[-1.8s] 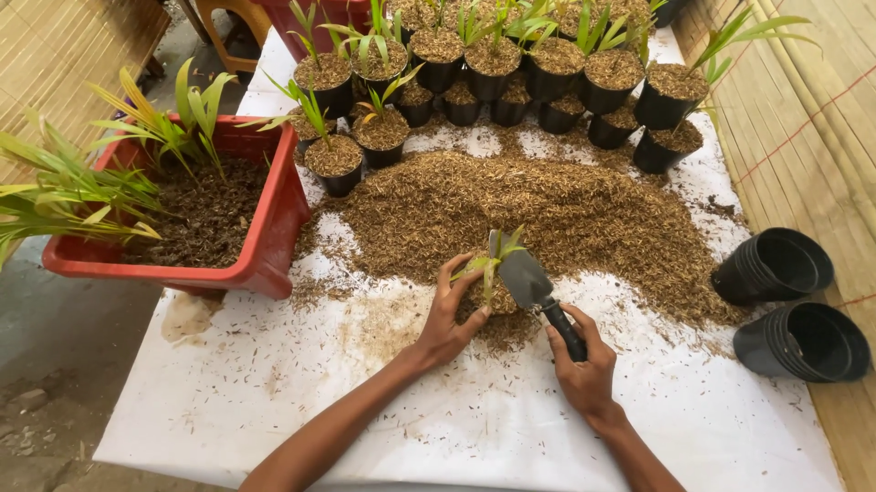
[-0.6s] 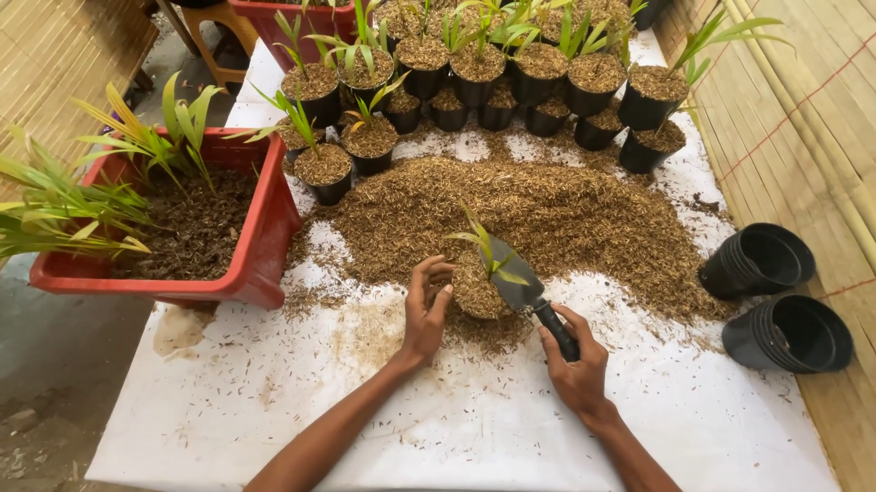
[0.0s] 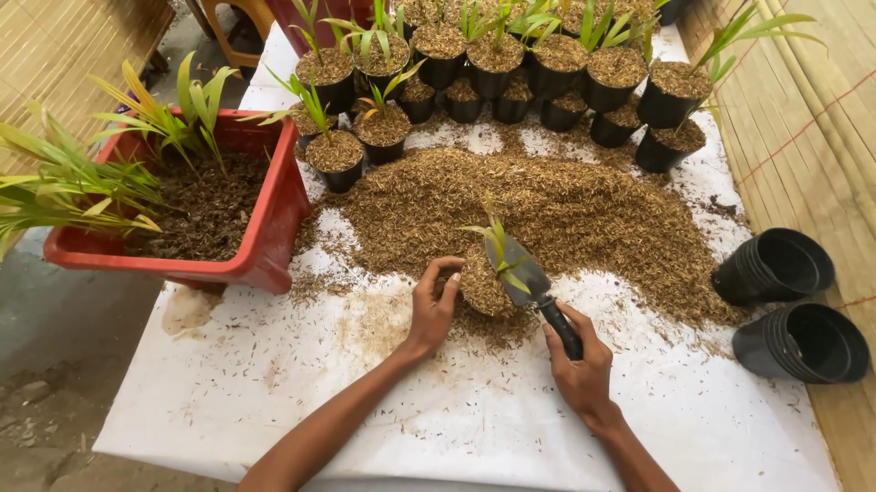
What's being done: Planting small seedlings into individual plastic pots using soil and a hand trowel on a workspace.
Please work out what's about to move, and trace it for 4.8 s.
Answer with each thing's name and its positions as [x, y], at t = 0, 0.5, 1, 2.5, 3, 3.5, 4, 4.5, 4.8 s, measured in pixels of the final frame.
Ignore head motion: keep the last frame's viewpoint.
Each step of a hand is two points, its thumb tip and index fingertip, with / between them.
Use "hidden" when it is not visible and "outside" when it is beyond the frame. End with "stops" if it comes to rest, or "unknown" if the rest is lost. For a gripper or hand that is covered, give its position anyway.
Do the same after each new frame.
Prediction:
left hand: [459, 278]/[466, 265] [466, 293]/[464, 255] [472, 306]/[468, 248] [495, 331]/[466, 248] [499, 329]/[464, 248] [489, 324]/[465, 246] [498, 327]/[463, 248] stops

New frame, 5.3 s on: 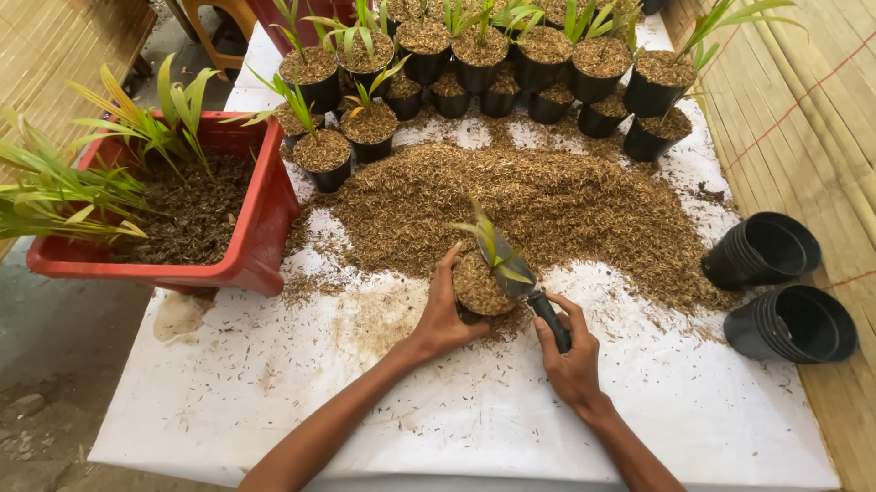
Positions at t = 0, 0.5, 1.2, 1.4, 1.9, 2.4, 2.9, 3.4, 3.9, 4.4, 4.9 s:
black hand trowel: [526, 283] [526, 282] [522, 281] [522, 282] [525, 281] [524, 281] [524, 281] [524, 283] [537, 277] [546, 271] [561, 249]
left hand: [492, 324]/[459, 247] [486, 324]/[456, 245] [486, 321]/[454, 242] [497, 320]/[452, 243] [492, 321]/[455, 247] [483, 321]/[452, 244] [481, 321]/[451, 243] [481, 323]/[455, 242] [474, 322]/[457, 245] [495, 324]/[466, 250] [500, 322]/[469, 250]
right hand: [537, 323]/[545, 296] [540, 323]/[548, 297] [539, 325]/[547, 297] [538, 326]/[547, 298] [540, 324]/[550, 297] [538, 323]/[547, 297] [541, 321]/[544, 300] [540, 324]/[544, 302] [553, 319]/[560, 297] [562, 315]/[571, 296] [577, 296]/[589, 263]

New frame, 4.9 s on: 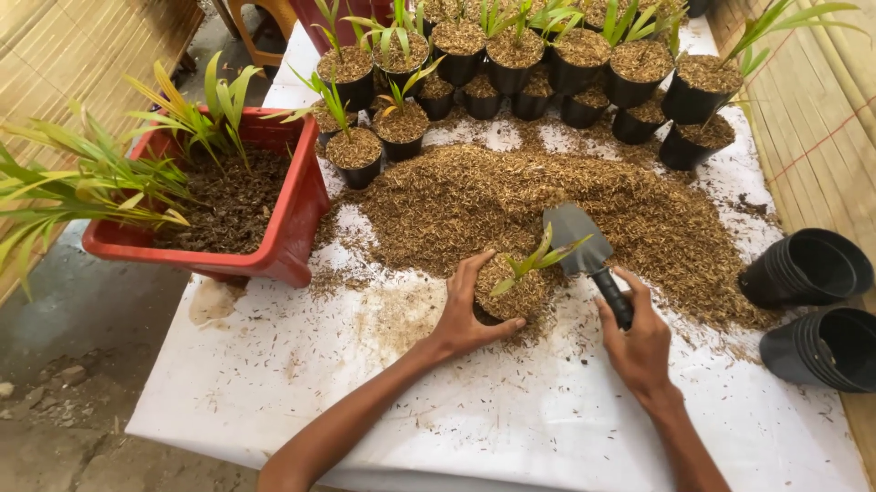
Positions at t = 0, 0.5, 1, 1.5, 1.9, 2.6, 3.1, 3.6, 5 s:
black hand trowel: [590, 257] [603, 139] [592, 103] [583, 121] [536, 123] [490, 121] [517, 127] [616, 170] [628, 322]
small black pot with seedling: [508, 290] [507, 284] [509, 282] [507, 280] [505, 280] [504, 280] [506, 285] [482, 223] [460, 111]
left hand: [523, 327]/[495, 253] [523, 323]/[495, 249] [523, 316]/[495, 246] [521, 314]/[495, 246] [520, 313]/[495, 246] [522, 317]/[487, 241] [525, 324]/[489, 249] [501, 255]/[454, 184] [476, 121]/[445, 92]
right hand: [604, 306]/[618, 273] [618, 164]/[621, 154] [612, 125]/[620, 122] [615, 138]/[611, 145] [567, 138]/[570, 143] [516, 134]/[513, 143] [550, 142]/[544, 138] [662, 200]/[660, 180] [656, 373]/[663, 347]

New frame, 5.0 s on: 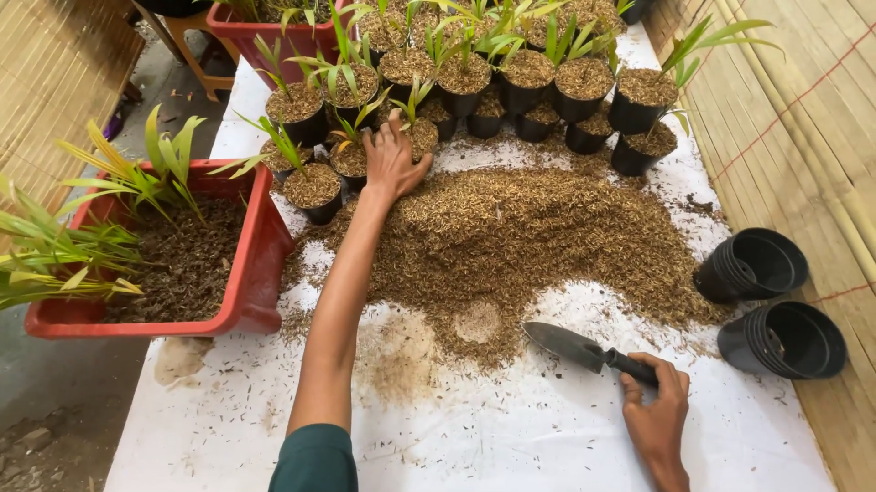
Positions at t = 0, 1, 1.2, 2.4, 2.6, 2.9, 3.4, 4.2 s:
black hand trowel: [589, 354] [585, 352] [586, 354] [632, 370] [632, 370] [632, 370] [632, 370] [619, 377]
small black pot with seedling: [416, 141] [423, 143] [423, 143] [428, 155] stops
small black plastic pot: [801, 340] [801, 340] [801, 340] [801, 340] [809, 338] [802, 335] [838, 334] [538, 322]
left hand: [433, 149]/[399, 123] [439, 155]/[401, 116] [440, 155]/[393, 112] [461, 157]/[420, 130] [576, 241]/[563, 202] [709, 399]/[754, 352] [742, 409]/[766, 324] [555, 355]/[531, 282]
right hand: [625, 381]/[630, 356] [623, 380]/[628, 356] [622, 381]/[628, 357] [802, 373]/[823, 359] [791, 372]/[784, 361] [786, 366]/[779, 358] [819, 372]/[810, 356] [622, 394]/[645, 362]

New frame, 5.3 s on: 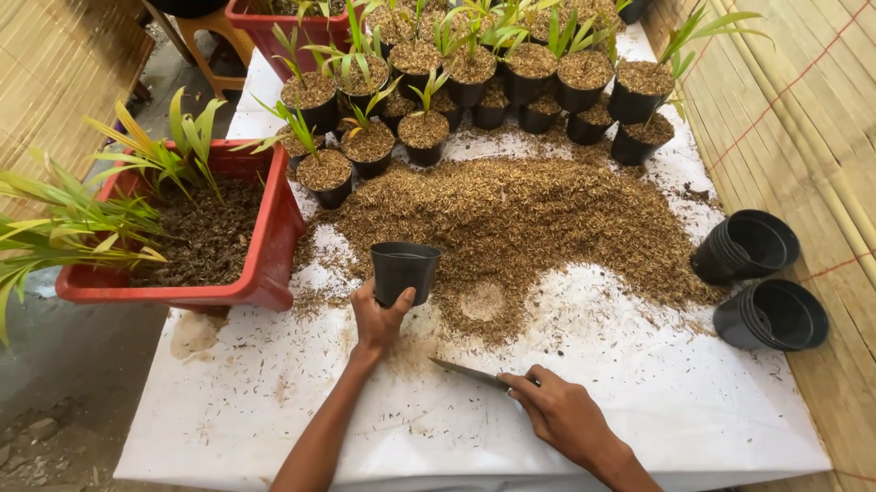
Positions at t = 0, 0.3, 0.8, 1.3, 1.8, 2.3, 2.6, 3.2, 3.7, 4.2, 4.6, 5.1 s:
black hand trowel: [486, 377] [488, 369] [536, 349] [540, 361] [527, 305] [495, 282] [522, 253] [536, 276] [509, 258] [504, 260] [505, 263] [504, 270]
small black plastic pot: [405, 272] [404, 273] [426, 280] [430, 276] [471, 293] [526, 338] [504, 301] [491, 283] stops
left hand: [409, 291]/[409, 286] [406, 293]/[406, 288] [436, 302]/[424, 289] [443, 299]/[426, 276] [481, 331]/[455, 290] [519, 380]/[509, 326] [507, 338]/[493, 287] [513, 323]/[479, 251] [507, 316]/[469, 248] [508, 314]/[478, 252] stops
right hand: [514, 398]/[501, 377] [517, 387]/[504, 368] [546, 376]/[551, 339] [562, 386]/[553, 340] [548, 317]/[539, 296] [516, 291]/[510, 267] [548, 270]/[541, 234] [563, 288]/[560, 261] [518, 263]/[519, 240] [505, 270]/[501, 255] [504, 273]/[506, 262] [502, 279]/[508, 274]

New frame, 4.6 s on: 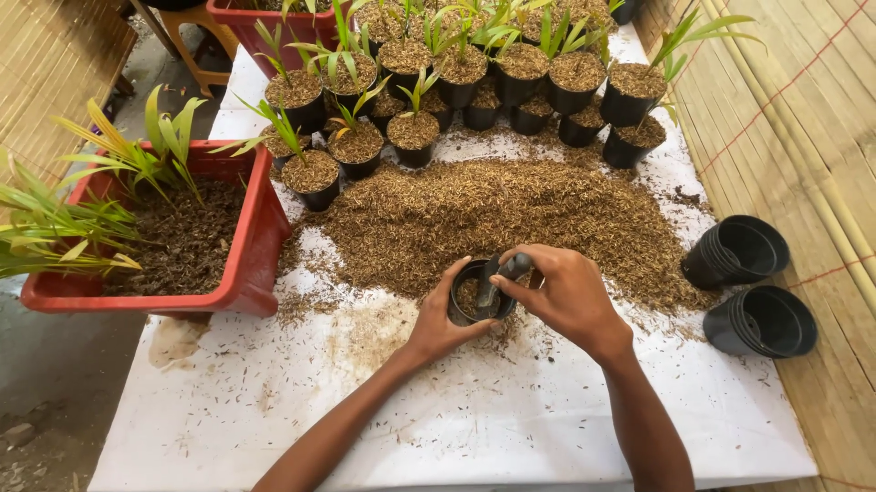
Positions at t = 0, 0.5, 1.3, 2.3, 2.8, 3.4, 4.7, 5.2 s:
black hand trowel: [498, 277] [499, 283] [505, 282] [623, 241] [612, 236] [606, 232] [608, 230] [614, 232]
right hand: [497, 284]/[499, 271] [495, 289]/[501, 284] [502, 284]/[507, 277] [650, 211]/[670, 200] [648, 210]/[669, 198] [649, 215]/[674, 199] [654, 217]/[683, 189] [646, 217]/[665, 202]

